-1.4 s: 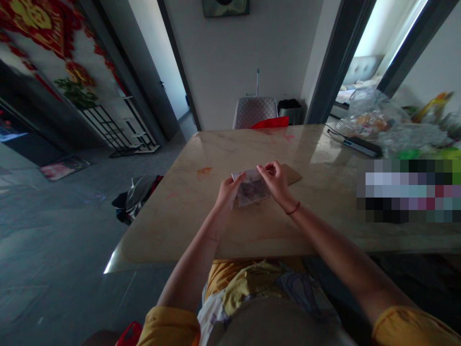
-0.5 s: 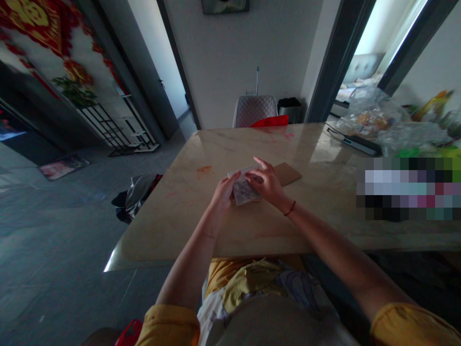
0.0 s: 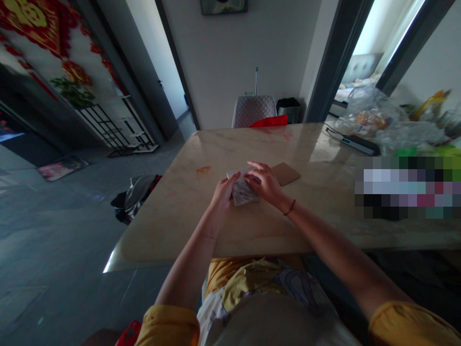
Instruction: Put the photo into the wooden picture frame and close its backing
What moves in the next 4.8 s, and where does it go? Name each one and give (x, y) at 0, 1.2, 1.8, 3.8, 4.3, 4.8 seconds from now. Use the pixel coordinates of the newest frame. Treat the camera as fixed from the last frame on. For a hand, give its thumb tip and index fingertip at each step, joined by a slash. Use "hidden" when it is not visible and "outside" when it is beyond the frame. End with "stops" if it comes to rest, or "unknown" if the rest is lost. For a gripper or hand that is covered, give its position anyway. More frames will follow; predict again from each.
portrait photo: (245, 187) (247, 184) (248, 169) (248, 184) stops
left hand: (241, 172)/(241, 178) (241, 173)/(242, 176) (245, 182)/(254, 171) (245, 204)/(244, 183) (244, 203)/(242, 183) (246, 193)/(242, 181)
right hand: (246, 179)/(244, 178) (256, 171)/(257, 169) (261, 160)/(260, 165) (257, 176)/(254, 173) stops

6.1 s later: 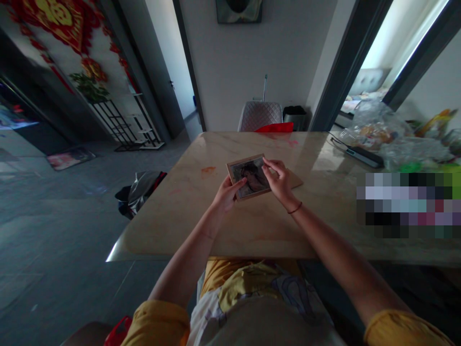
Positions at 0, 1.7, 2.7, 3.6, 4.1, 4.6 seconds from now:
portrait photo: (251, 177) (251, 176) (258, 165) (249, 174) (245, 185) (245, 187)
wooden picture frame: (250, 177) (249, 176) (247, 181) (244, 194) hidden hidden
left hand: (247, 180)/(242, 174) (247, 180)/(243, 173) (234, 169)/(240, 173) (230, 169)/(244, 181) unknown

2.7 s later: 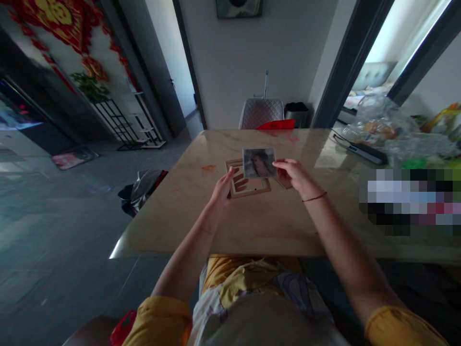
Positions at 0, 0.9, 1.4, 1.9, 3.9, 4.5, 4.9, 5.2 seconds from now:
portrait photo: (259, 162) (249, 172) (245, 182) stops
wooden picture frame: (248, 179) (245, 192) hidden hidden (245, 192) stops
left hand: (234, 166)/(240, 170) (230, 167)/(244, 179) unknown
right hand: (271, 164)/(274, 164) (259, 171)/(261, 165) (260, 175)/(258, 175) (257, 176)/(258, 176) (251, 170)/(253, 175) stops

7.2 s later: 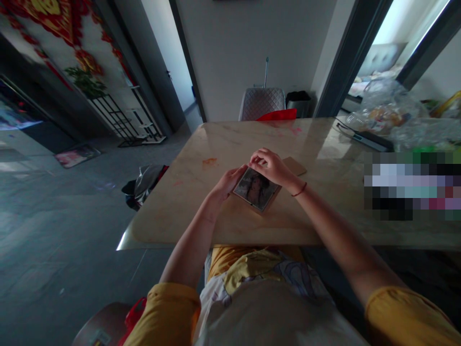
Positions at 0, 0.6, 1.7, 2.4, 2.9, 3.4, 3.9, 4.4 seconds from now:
portrait photo: (256, 187) (257, 187) (257, 180) (256, 180) (256, 179) (257, 181) (258, 177) (264, 166)
left hand: (247, 165)/(252, 175) (248, 168)/(251, 176) (245, 181)/(253, 177) (241, 185)/(252, 179) (244, 180)/(251, 175) (248, 168)/(250, 166) (248, 168)/(250, 163) (247, 167)/(249, 162)
right hand: (250, 164)/(251, 165) (249, 167)/(253, 164) (257, 164)/(250, 158) (260, 164)/(254, 156) (260, 163)/(254, 156) (260, 165)/(255, 158) (256, 163)/(257, 159) (262, 151)/(259, 144)

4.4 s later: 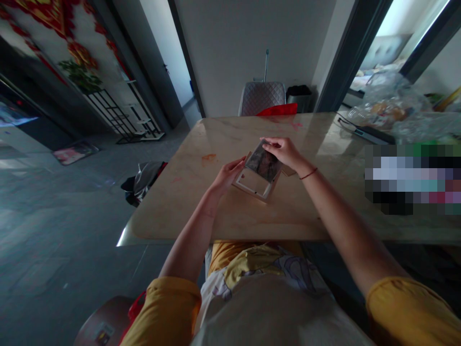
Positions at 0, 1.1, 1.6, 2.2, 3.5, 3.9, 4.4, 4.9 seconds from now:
portrait photo: (264, 161) (262, 166) (260, 168) (260, 169) (257, 181) (255, 178) (252, 176) (256, 178)
right hand: (261, 146)/(259, 139) (259, 152)/(261, 148) (265, 159)/(261, 152) (266, 162)/(261, 157) (261, 167)/(258, 162) (265, 166)/(262, 160) (275, 160)/(268, 160) (264, 167)/(263, 165)

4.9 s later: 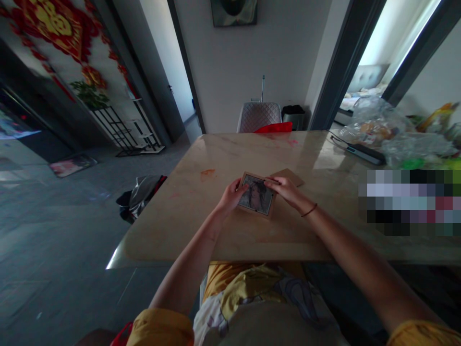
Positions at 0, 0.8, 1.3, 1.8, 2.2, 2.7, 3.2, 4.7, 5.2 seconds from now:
portrait photo: (256, 195) (257, 188) (256, 188) (258, 190) (257, 191) (256, 193) hidden (259, 203) (258, 207)
wooden picture frame: (256, 195) (257, 189) (256, 189) (258, 191) (257, 192) (256, 195) (255, 198) (257, 201) (256, 206)
brown backing board: (290, 178) (290, 178) (290, 178) (290, 178) (284, 181) hidden (250, 190) (255, 190) (256, 192)
left hand: (251, 184)/(251, 181) (258, 198)/(252, 178) (256, 197)/(252, 189) (258, 202)/(252, 188) (258, 194)/(252, 189) (251, 184)/(255, 188) (255, 196)/(252, 188) (250, 181)/(251, 186) (238, 173)/(251, 186)
right hand: (263, 183)/(262, 181) (263, 201)/(265, 172) (261, 201)/(263, 172) (282, 181)/(295, 171) (288, 178)/(294, 169) (272, 174)/(273, 175) (257, 199)/(255, 191) (258, 189)/(252, 179) (256, 188)/(252, 178)

